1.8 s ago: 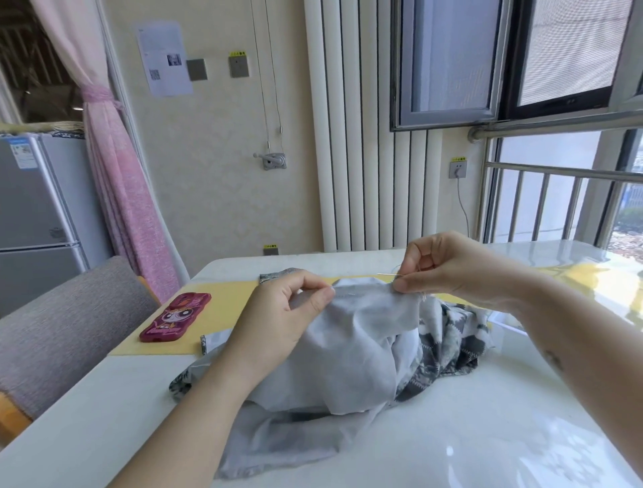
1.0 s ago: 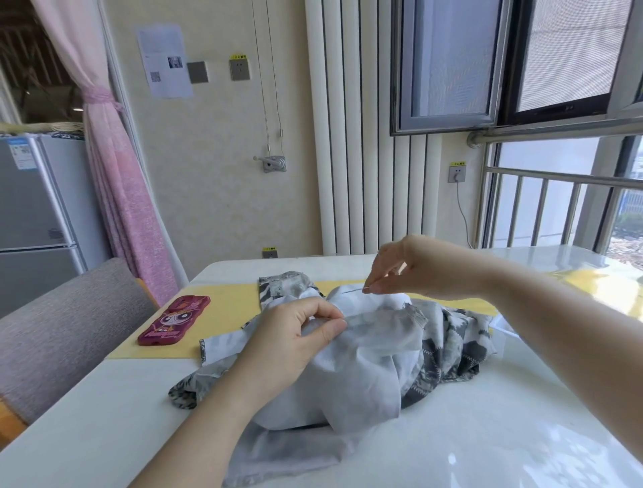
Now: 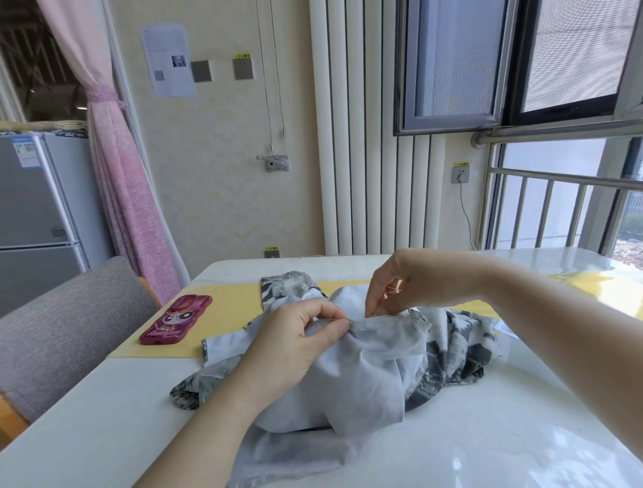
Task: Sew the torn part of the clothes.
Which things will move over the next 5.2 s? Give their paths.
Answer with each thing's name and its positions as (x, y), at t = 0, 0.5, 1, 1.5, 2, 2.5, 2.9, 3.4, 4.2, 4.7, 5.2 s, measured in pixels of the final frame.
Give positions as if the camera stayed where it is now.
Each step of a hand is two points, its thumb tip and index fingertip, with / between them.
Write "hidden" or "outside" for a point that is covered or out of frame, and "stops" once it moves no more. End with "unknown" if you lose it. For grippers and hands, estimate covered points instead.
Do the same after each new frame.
sewing needle with white thread: (362, 319) (343, 303) (331, 325) (335, 319) (331, 309) (316, 323) (326, 304) (324, 280) (352, 272) (367, 308) (356, 267)
left hand: (346, 320)/(352, 326) (344, 310)/(351, 316) (335, 297)/(335, 308) (341, 295)/(347, 304) (334, 292)/(345, 296) (329, 291)/(343, 298) (331, 289)/(347, 296) (326, 287)/(342, 290) (326, 287)/(333, 295) (321, 284)/(327, 295) (327, 287)/(336, 292)
right hand: (374, 311)/(362, 317) (348, 302)/(341, 298) (391, 257)/(389, 258) (337, 311)/(332, 303) (337, 295)/(332, 290) (326, 295)/(327, 297) (326, 298)/(324, 292) (330, 267)/(332, 275) (330, 294)/(344, 306) (341, 345)/(363, 354) (332, 293)/(341, 303)

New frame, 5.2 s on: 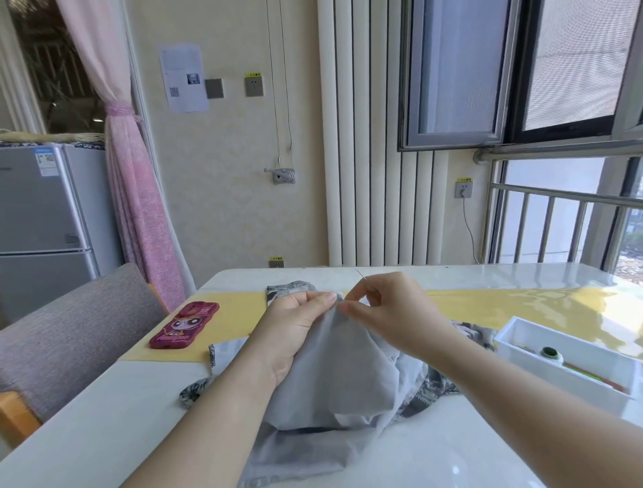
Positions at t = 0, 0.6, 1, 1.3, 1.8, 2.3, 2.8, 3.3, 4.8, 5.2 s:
sewing needle with white thread: (361, 276) (366, 332) (356, 278) (356, 287) (390, 275) (388, 290) (401, 303) (372, 310) (352, 329) (349, 326)
left hand: (333, 295)/(341, 300) (322, 285)/(327, 296) (332, 290)/(341, 298) (329, 287)/(337, 295) (327, 286)/(333, 295) (325, 288)/(328, 297) (339, 324)/(336, 330) (337, 318)/(339, 321) stops
right hand: (337, 300)/(346, 310) (351, 359)/(361, 367) (329, 302)/(346, 307) (343, 287)/(349, 302) (368, 281)/(375, 292) (369, 304)/(379, 314) (386, 311)/(398, 322) (385, 293)/(370, 310) (370, 335)/(360, 354) (368, 334)/(358, 353)

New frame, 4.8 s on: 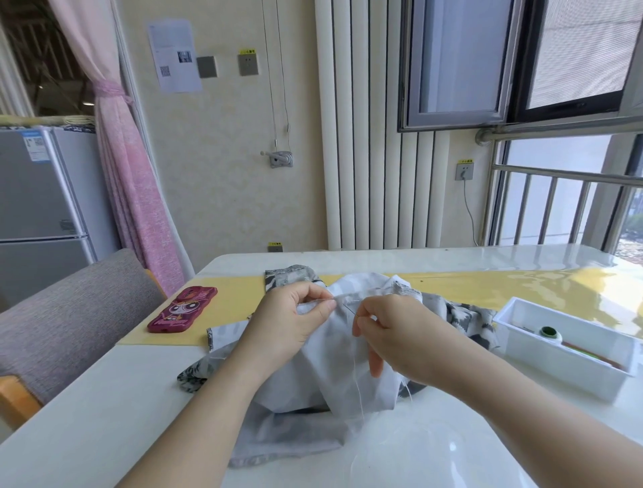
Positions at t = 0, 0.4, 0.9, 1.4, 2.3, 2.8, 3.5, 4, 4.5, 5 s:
sewing needle with white thread: (349, 310) (346, 307) (344, 308) (343, 307) (337, 282) (341, 265) (383, 189) (395, 185) (400, 230) (367, 252)
left hand: (334, 299)/(336, 302) (334, 300)/(336, 304) (335, 299)/(336, 301) (334, 299)/(336, 300) (337, 290)/(342, 294) (338, 292)/(341, 297) (335, 288)/(334, 294) (330, 287)/(334, 296) (327, 286)/(331, 294) (323, 278)/(327, 286)
right hand: (367, 316)/(357, 334) (365, 315)/(356, 333) (364, 313)/(354, 334) (364, 313)/(353, 332) (333, 308)/(333, 303) (331, 281)/(338, 295) (372, 203)/(370, 208) (382, 196)/(379, 198) (409, 235)/(409, 245) (375, 262)/(375, 276)

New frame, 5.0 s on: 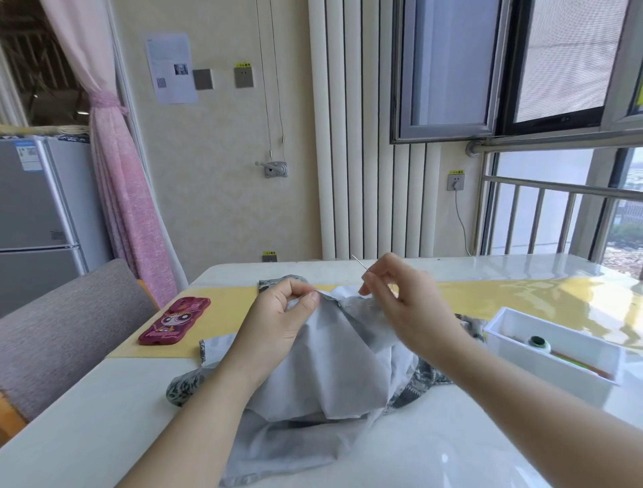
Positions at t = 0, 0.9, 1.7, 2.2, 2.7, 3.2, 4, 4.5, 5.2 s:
sewing needle with white thread: (360, 264) (386, 278) (375, 299) (364, 317) (361, 318) (359, 319) (343, 321) (343, 326) (381, 222)
left hand: (316, 290)/(320, 298) (348, 324)/(349, 336) (353, 328)/(356, 332) (350, 322)/(356, 324) (350, 323)/(355, 325) (350, 323)/(355, 325) (340, 312)/(347, 317) (342, 311)/(350, 315) (337, 297)/(347, 301)
right hand: (367, 274)/(368, 288) (393, 285)/(401, 295) (390, 300)/(378, 308) (369, 305)/(360, 314) (367, 309)/(358, 315) (366, 308)/(357, 317) (361, 294)/(351, 288) (338, 325)/(333, 323) (351, 240)/(354, 257)

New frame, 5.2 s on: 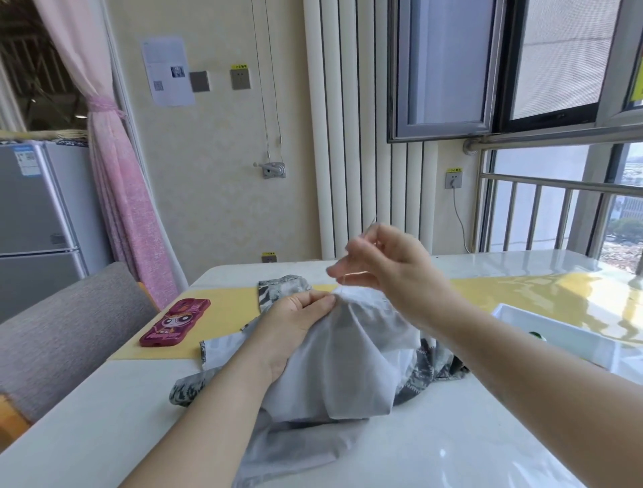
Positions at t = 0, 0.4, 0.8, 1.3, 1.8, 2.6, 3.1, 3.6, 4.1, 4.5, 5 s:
sewing needle with white thread: (375, 221) (362, 264) (352, 270) (375, 308) (351, 281) (350, 277) (385, 251) (399, 275) (418, 277) (349, 315) (343, 328)
left hand: (334, 297)/(344, 300) (326, 292)/(336, 292) (328, 294)/(338, 294) (326, 290)/(333, 291) (326, 289)/(335, 292) (330, 289)/(338, 291) (325, 287)/(331, 289) (323, 289)/(324, 292) (334, 314)/(335, 316) stops
right hand: (346, 240)/(349, 257) (346, 295)/(357, 299) (335, 291)/(345, 303) (353, 340)/(370, 342) (334, 283)/(347, 296) (324, 298)/(343, 308) (359, 272)/(366, 280) (378, 291)/(389, 296) (395, 293)/(405, 299) (353, 313)/(348, 337) (356, 333)/(348, 357)

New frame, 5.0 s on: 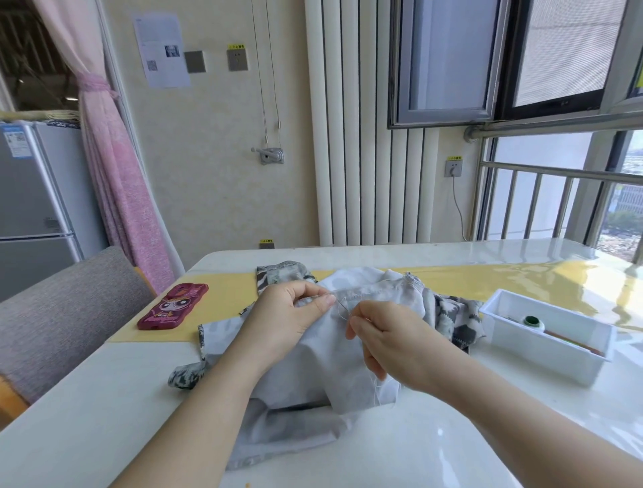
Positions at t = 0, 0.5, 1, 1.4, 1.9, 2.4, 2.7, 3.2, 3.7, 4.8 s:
sewing needle with white thread: (344, 309) (343, 308) (344, 307) (341, 308) (337, 303) (341, 278) (381, 220) (382, 213) (382, 231) (369, 230)
left hand: (333, 294)/(333, 297) (335, 292)/(335, 294) (337, 294)/(337, 296) (337, 296)/(341, 306) (330, 288)/(335, 295) (337, 291)/(340, 299) (332, 293)/(337, 300) (328, 286)/(331, 295) (326, 283)/(328, 291) (330, 274)/(330, 284)
right hand: (357, 315)/(349, 338) (359, 312)/(350, 334) (362, 312)/(349, 333) (353, 308)/(342, 328) (348, 309)/(343, 314) (335, 260)/(347, 288) (361, 234)/(359, 241) (378, 222)/(383, 232) (394, 230)/(390, 238) (367, 238)/(375, 246)

